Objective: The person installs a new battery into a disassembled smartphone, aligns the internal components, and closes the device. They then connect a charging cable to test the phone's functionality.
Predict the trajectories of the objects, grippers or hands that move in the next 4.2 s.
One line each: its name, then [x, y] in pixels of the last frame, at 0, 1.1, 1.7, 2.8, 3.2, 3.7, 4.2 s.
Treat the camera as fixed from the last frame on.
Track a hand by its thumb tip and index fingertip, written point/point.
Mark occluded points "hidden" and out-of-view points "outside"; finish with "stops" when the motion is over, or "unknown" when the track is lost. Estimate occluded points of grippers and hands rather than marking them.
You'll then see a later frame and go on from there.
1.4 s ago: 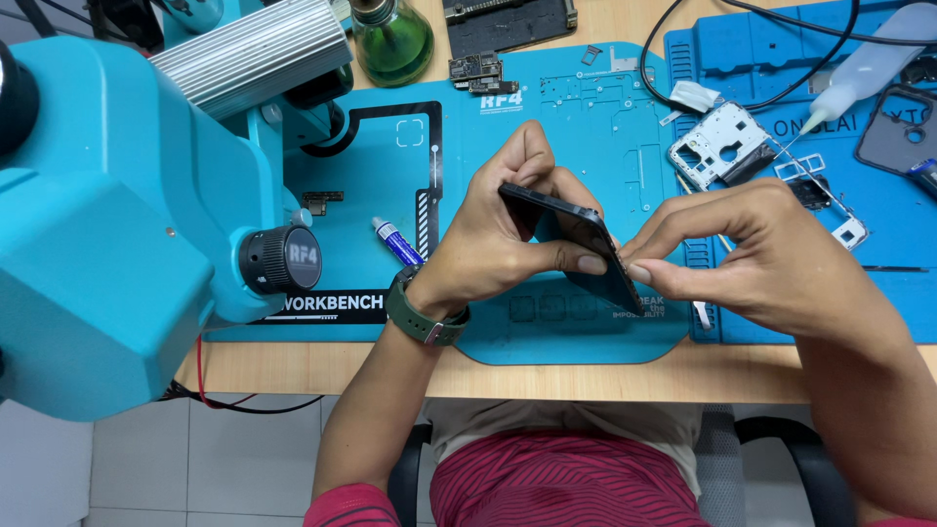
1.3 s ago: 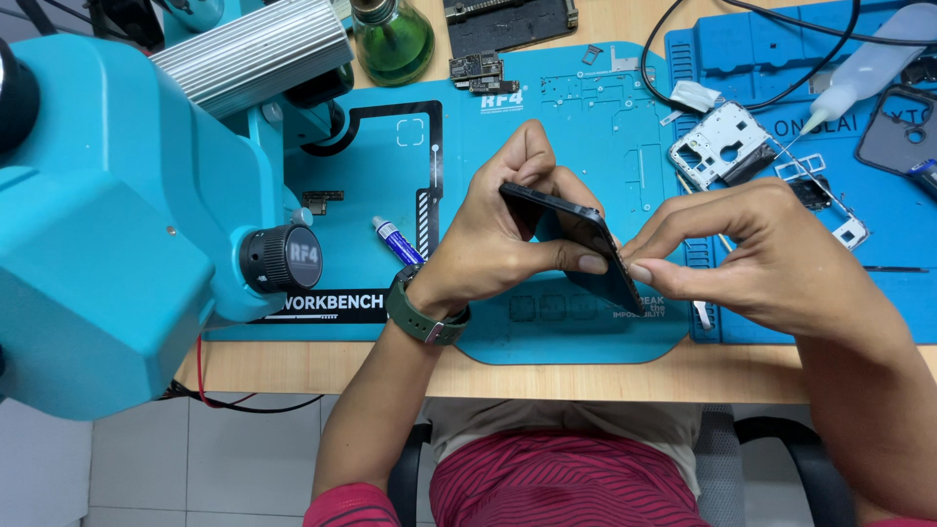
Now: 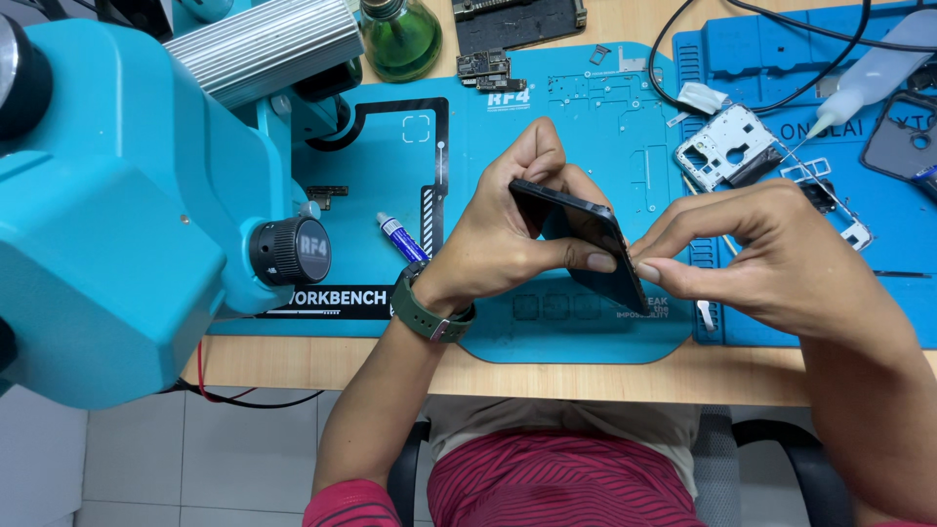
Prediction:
black smartphone without back cover: [581, 243] [579, 213] [545, 179] [545, 171] [560, 167] [575, 166] [538, 179]
left hand: [616, 272]/[547, 196] [604, 214]/[527, 169] [517, 154]/[503, 131] [484, 138]/[498, 131] [505, 146]/[517, 137] [516, 141]/[524, 136] [497, 141]/[504, 135]
right hand: [642, 285]/[644, 284] [652, 227]/[644, 226] outside unknown

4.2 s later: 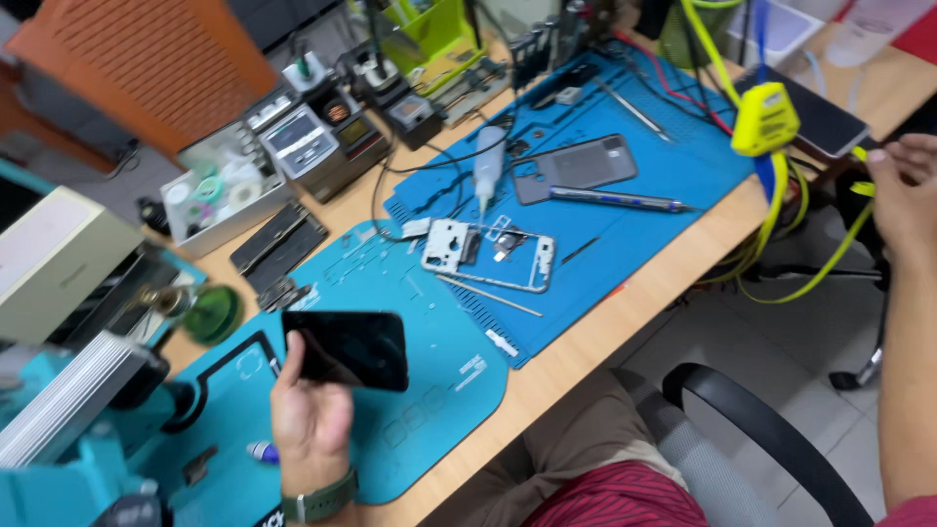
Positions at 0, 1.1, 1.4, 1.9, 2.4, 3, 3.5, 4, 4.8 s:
black smartphone without back cover: [346, 348] [377, 364] [387, 369] stops
smartphone in red case: [820, 120] [906, 162] [712, 278] [568, 331] [571, 339] [560, 345] [551, 363] [547, 362] [567, 365]
yellow charging cable: [820, 275] [824, 298] [805, 357] [709, 332] [725, 333] [725, 329] [719, 324] [712, 325] [718, 342]
right hand: [867, 148]/[895, 133] [860, 222]/outside [701, 347]/[825, 310] [671, 402]/[668, 366] [665, 405]/[672, 443] [654, 418]/[652, 393] [647, 421]/[644, 400] [641, 421]/[641, 399] [603, 455]/[636, 359]

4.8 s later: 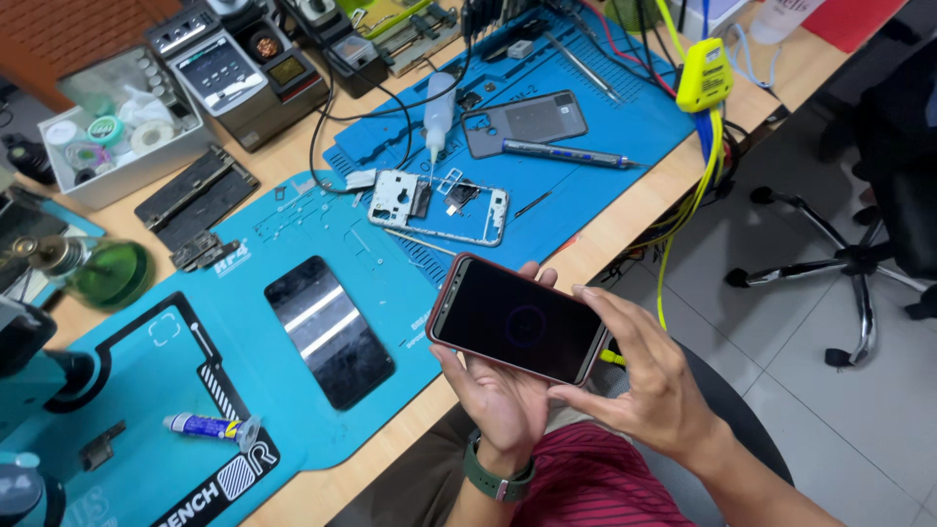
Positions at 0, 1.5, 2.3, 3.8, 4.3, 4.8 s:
smartphone in red case: [518, 319] [731, 84] [742, 95] [739, 79] [695, 232] [587, 298]
yellow charging cable: [660, 293] [743, 243] [747, 237] [762, 240] [757, 329] [656, 373]
left hand: [435, 355]/[504, 276] [515, 420]/[515, 409] [484, 435]/[472, 416] [531, 401]/[527, 397] [619, 325]/[606, 267] [526, 318]/[553, 275]
right hand: [553, 401]/[589, 304] [722, 124]/[760, 67] [628, 284]/[634, 273] [746, 130]/[798, 53] [684, 298]/[797, 274] [576, 375]/[648, 340]

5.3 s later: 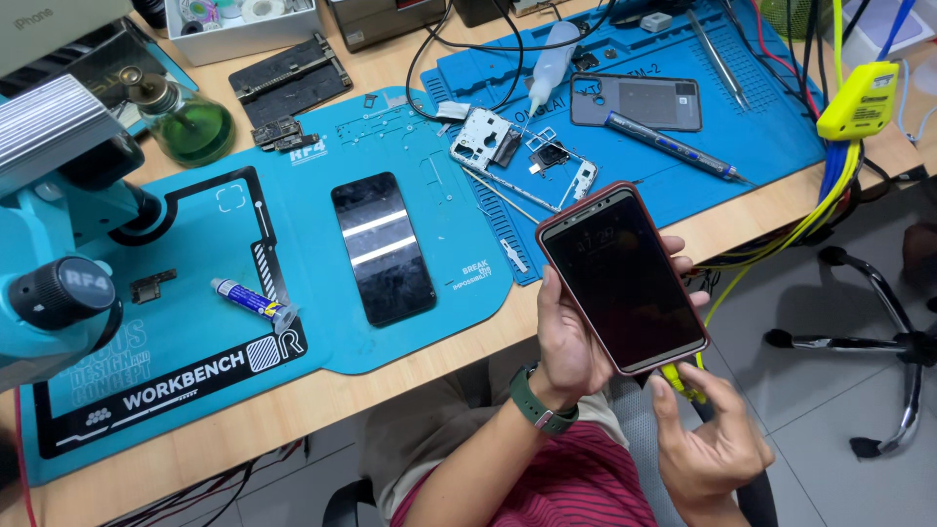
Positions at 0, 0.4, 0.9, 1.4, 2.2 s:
right hand: [660, 381]/[692, 377] [673, 374]/[680, 377] [663, 386]/[709, 382] [654, 389]/[699, 381] [647, 385]/[652, 363]

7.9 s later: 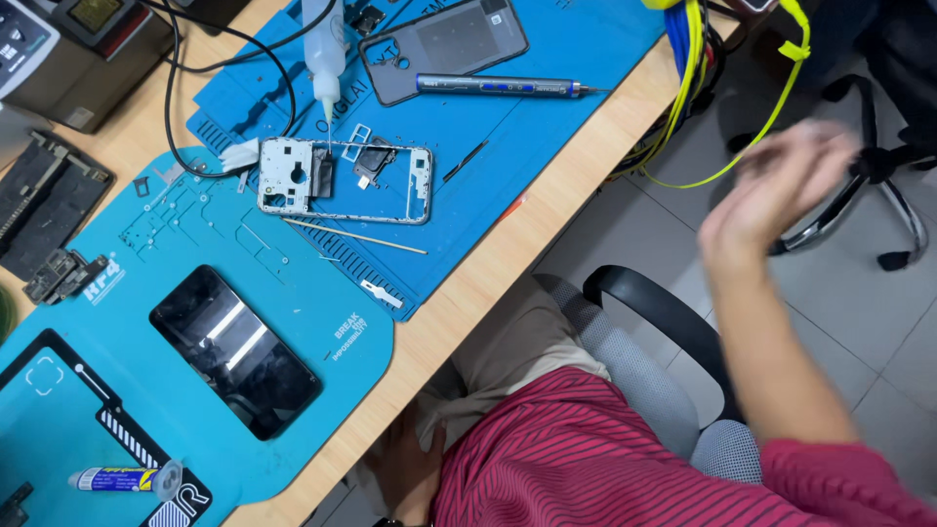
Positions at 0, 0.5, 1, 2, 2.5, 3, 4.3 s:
black smartphone without back cover: [236, 351] [236, 351] [236, 351] [236, 351] [236, 351] [236, 351] [377, 283]
black charging cable: hidden hidden hidden [635, 255] [612, 298] [592, 337] [645, 282]
left hand: [443, 434]/[415, 407] [439, 439]/[413, 415] [443, 434]/[402, 414] [573, 356]/[549, 301] [577, 381]/[593, 370] [503, 450]/[452, 398] [342, 267]/[341, 284]
right hand: [779, 138]/[788, 142] [524, 185]/[522, 146] [663, 147]/[634, 131] [637, 236]/[618, 243] [653, 231]/[637, 238] [538, 414]/[531, 371] [505, 336]/[496, 321]

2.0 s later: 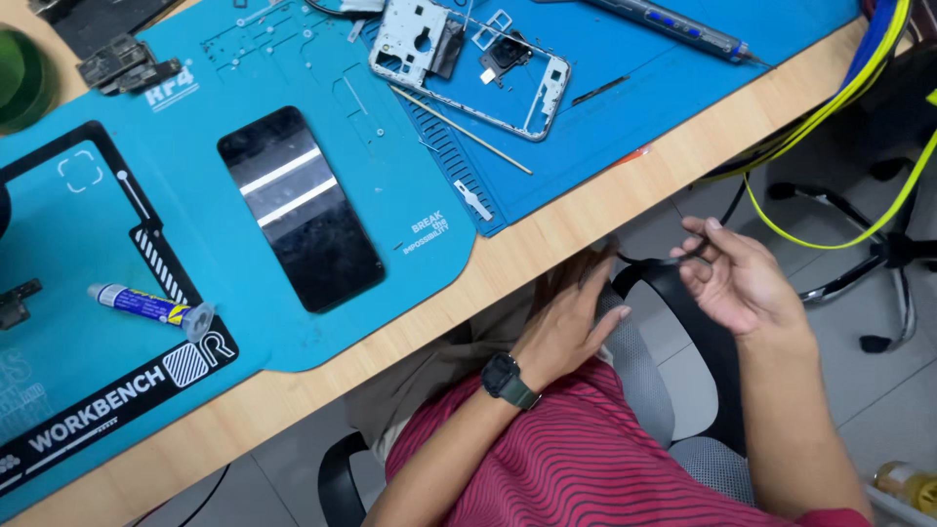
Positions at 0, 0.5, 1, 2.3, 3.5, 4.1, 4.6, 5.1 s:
black smartphone without back cover: [300, 208] [300, 208] [300, 208] [495, 171] [484, 173] [523, 154] [483, 173] [469, 165]
black charging cable: [700, 249] [668, 283] [695, 298] [796, 252] [748, 270] [748, 263] [729, 272] [619, 302]
left hand: [628, 322]/[618, 263] [625, 347]/[641, 342] [590, 378]/[543, 314] [474, 137]/[459, 159] [516, 161]/[418, 137] [421, 122]/[452, 123] [412, 142]/[418, 133] [389, 133]/[403, 109]
right hand: [709, 231]/[686, 233] [722, 232]/[699, 235] [605, 360]/[603, 319] [616, 268]/[621, 247] [581, 276]/[587, 240] [589, 251]/[576, 233] [557, 263]/[551, 243] [573, 169]/[561, 147]

